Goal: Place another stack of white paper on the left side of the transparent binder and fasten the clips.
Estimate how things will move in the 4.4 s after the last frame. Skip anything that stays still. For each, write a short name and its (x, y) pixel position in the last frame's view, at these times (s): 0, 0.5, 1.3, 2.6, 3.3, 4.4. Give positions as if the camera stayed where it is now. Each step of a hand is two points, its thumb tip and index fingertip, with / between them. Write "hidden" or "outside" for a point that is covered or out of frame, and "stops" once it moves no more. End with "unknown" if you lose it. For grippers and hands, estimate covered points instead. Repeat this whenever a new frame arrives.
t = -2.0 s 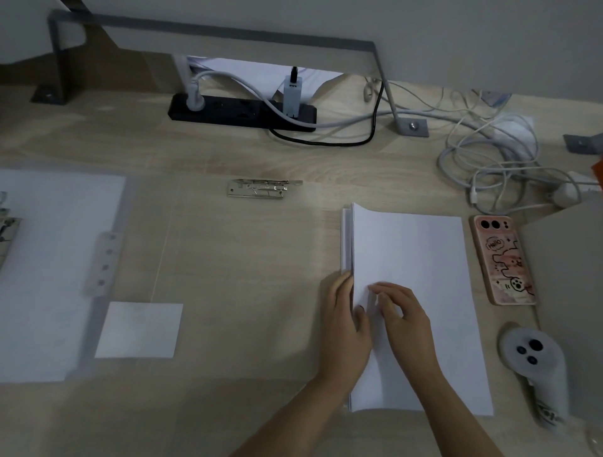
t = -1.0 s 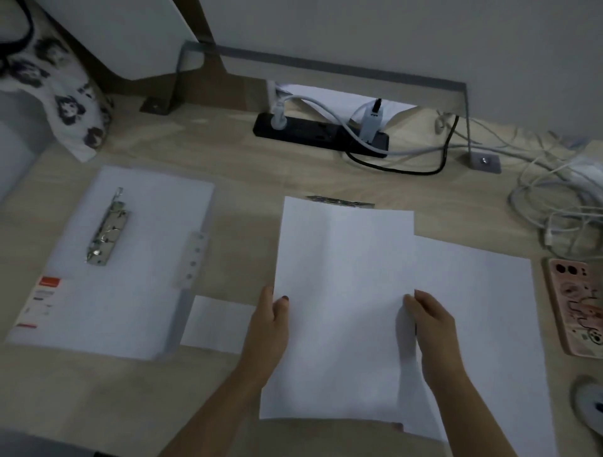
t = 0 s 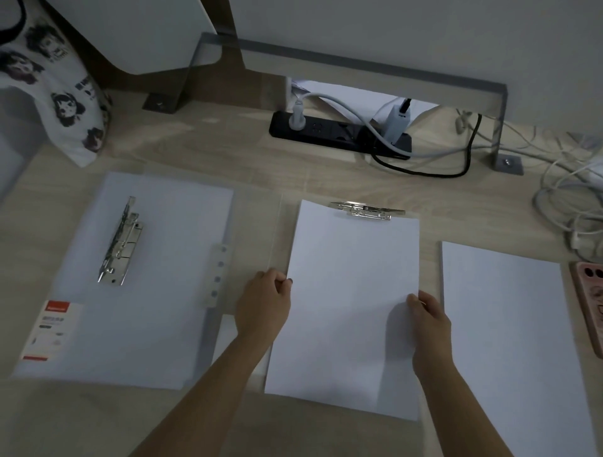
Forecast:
left hand: (285, 274)/(284, 285) (282, 273)/(279, 284) (284, 275)/(279, 283) (319, 293)/(307, 255) stops
right hand: (414, 295)/(406, 290) (411, 289)/(403, 286) (404, 283)/(403, 283) (402, 272)/(399, 269) (366, 215)/(353, 186) (328, 218)/(338, 194)

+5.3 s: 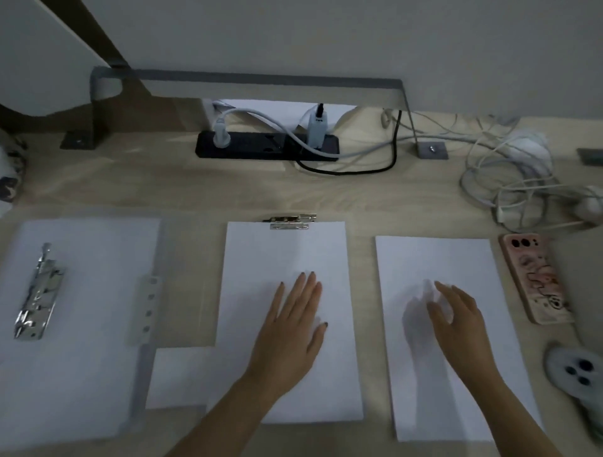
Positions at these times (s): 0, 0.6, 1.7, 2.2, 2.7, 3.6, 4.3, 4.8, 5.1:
stack of white paper: (450, 330) (451, 335) (246, 314) (139, 318) (128, 309) (119, 314) (136, 311) stops
left hand: (324, 319)/(316, 283) (407, 353)/(382, 312) (169, 290)/(181, 276) outside (3, 360)/(23, 349) (14, 426)/(37, 384) (19, 250)/(39, 241) outside/(23, 258) (2, 300)/outside
right hand: (430, 303)/(435, 282) (503, 312)/(495, 318) (294, 313)/(287, 290) (168, 322)/(172, 302) (154, 314)/(153, 298) (159, 312)/(168, 298) (158, 314)/(169, 297) (161, 314)/(172, 297) (163, 313)/(176, 296)

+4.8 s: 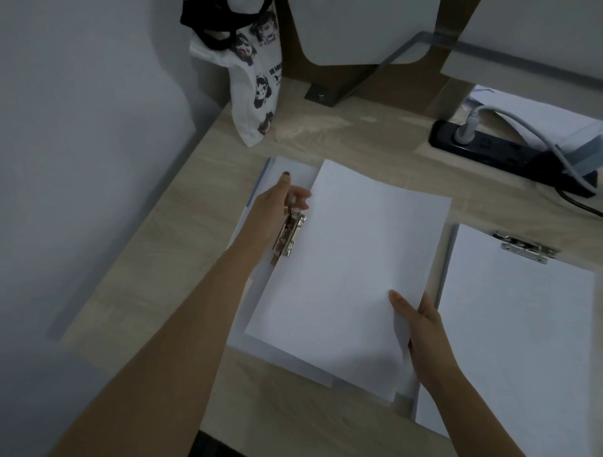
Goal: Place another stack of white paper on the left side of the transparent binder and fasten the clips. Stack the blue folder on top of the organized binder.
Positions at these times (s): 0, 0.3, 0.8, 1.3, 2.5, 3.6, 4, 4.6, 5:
stack of white paper: (351, 275) (351, 276) (352, 277) (353, 276) (568, 358) (508, 339) (508, 339) (508, 339) hidden
transparent binder with metal clips: (435, 283) (435, 283) (435, 283) (435, 283) (575, 375) (507, 340) stops
transparent binder with white pages: (278, 358) (278, 358) (278, 358) (278, 358) (278, 358) (278, 358) (296, 270) (331, 281) (476, 284)
blue folder: (258, 184) (258, 184) (258, 184) (258, 184) hidden hidden (350, 350) (239, 242) (326, 209)
left hand: (289, 179)/(311, 196) (283, 226)/(277, 241) (282, 225)/(280, 246) (283, 255)/(287, 251) (567, 343)/(590, 343) (300, 275)/(276, 242) (254, 238)/(237, 268) (254, 249)/(258, 261) (305, 198)/(305, 198)
right hand: (392, 292)/(392, 278) (392, 291)/(392, 277) (392, 293)/(391, 277) (394, 294)/(393, 280) outside/(564, 324) (415, 316)/(419, 286) (367, 292)/(371, 293) (407, 282)/(415, 266) (572, 322)/(574, 285)

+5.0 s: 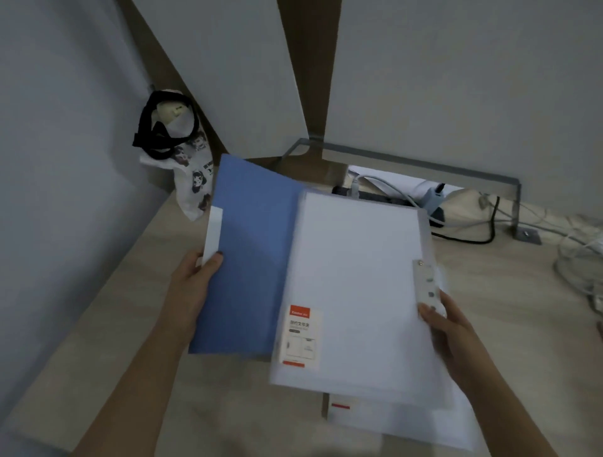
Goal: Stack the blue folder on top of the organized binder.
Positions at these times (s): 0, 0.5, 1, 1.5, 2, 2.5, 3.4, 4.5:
transparent binder with metal clips: (405, 419) (405, 419) (426, 361) (449, 297) (475, 226) (456, 233) hidden hidden
transparent binder with white pages: (360, 297) (423, 422) (443, 374) (466, 319) (492, 256) (467, 257) hidden hidden
blue folder: (250, 259) (367, 287) (410, 350) (421, 352) (457, 312) (440, 310) (249, 262) (248, 236)
left hand: (224, 251)/(228, 252) (300, 276)/(306, 268) (369, 347)/(340, 328) (383, 324)/(352, 328) (396, 321)/(363, 281) (368, 318)/(342, 288) (209, 244)/(206, 250) (211, 223)/(195, 232)
right hand: (418, 310)/(419, 286) (465, 355)/(461, 340) (467, 357)/(456, 356) (458, 351)/(449, 350) (492, 341)/(508, 304) (477, 339)/(497, 309) (282, 265)/(289, 265) (277, 239)/(299, 255)

